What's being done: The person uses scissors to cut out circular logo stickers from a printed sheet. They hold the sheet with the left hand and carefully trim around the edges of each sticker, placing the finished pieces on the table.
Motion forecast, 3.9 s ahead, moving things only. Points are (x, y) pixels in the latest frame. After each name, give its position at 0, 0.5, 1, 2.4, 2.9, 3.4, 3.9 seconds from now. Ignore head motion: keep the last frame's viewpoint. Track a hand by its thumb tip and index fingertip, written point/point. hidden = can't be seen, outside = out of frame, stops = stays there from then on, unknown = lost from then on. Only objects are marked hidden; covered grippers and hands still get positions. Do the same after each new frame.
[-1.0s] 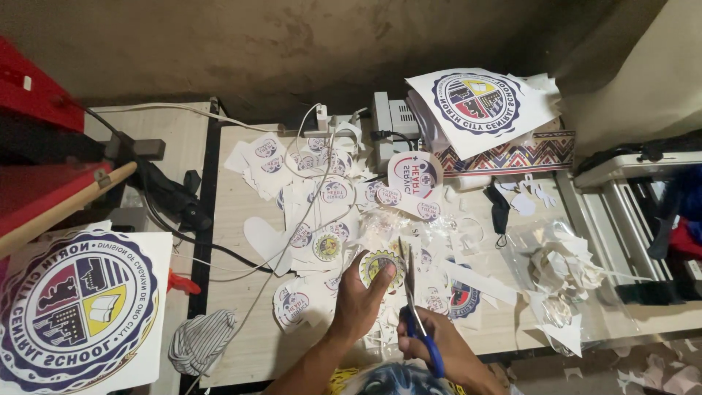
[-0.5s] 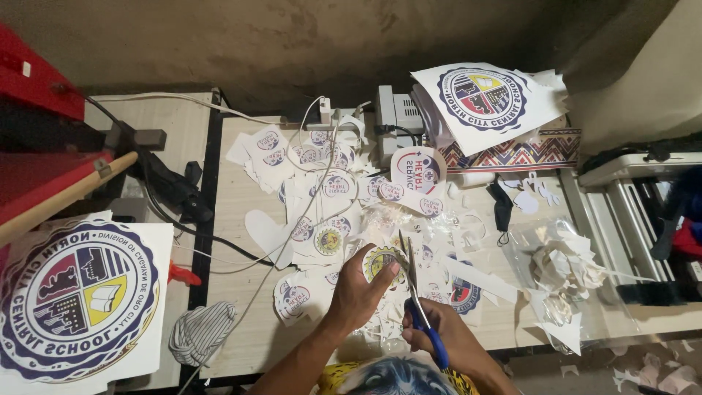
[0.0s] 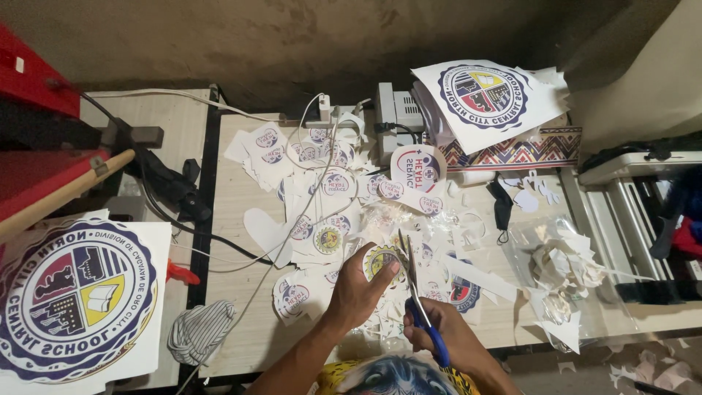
blue-handled scissors: (416, 298) (416, 298) (416, 297) (428, 277) (419, 293) (408, 300) (423, 273)
round yellow logo sticker: (382, 263) (382, 263) (383, 262) (366, 259) (354, 262) (376, 268) (331, 248)
left hand: (396, 265)/(378, 246) (397, 267)/(380, 248) (396, 266)/(379, 247) (364, 264)/(367, 258) (360, 264)/(359, 256) (388, 267)/(385, 259) (336, 255)/(335, 249)
right hand: (406, 333)/(408, 324) (407, 336)/(411, 326) (410, 332)/(414, 328) (423, 305)/(427, 288) (400, 323)/(411, 316) (392, 339)/(400, 327) (416, 297)/(431, 286)

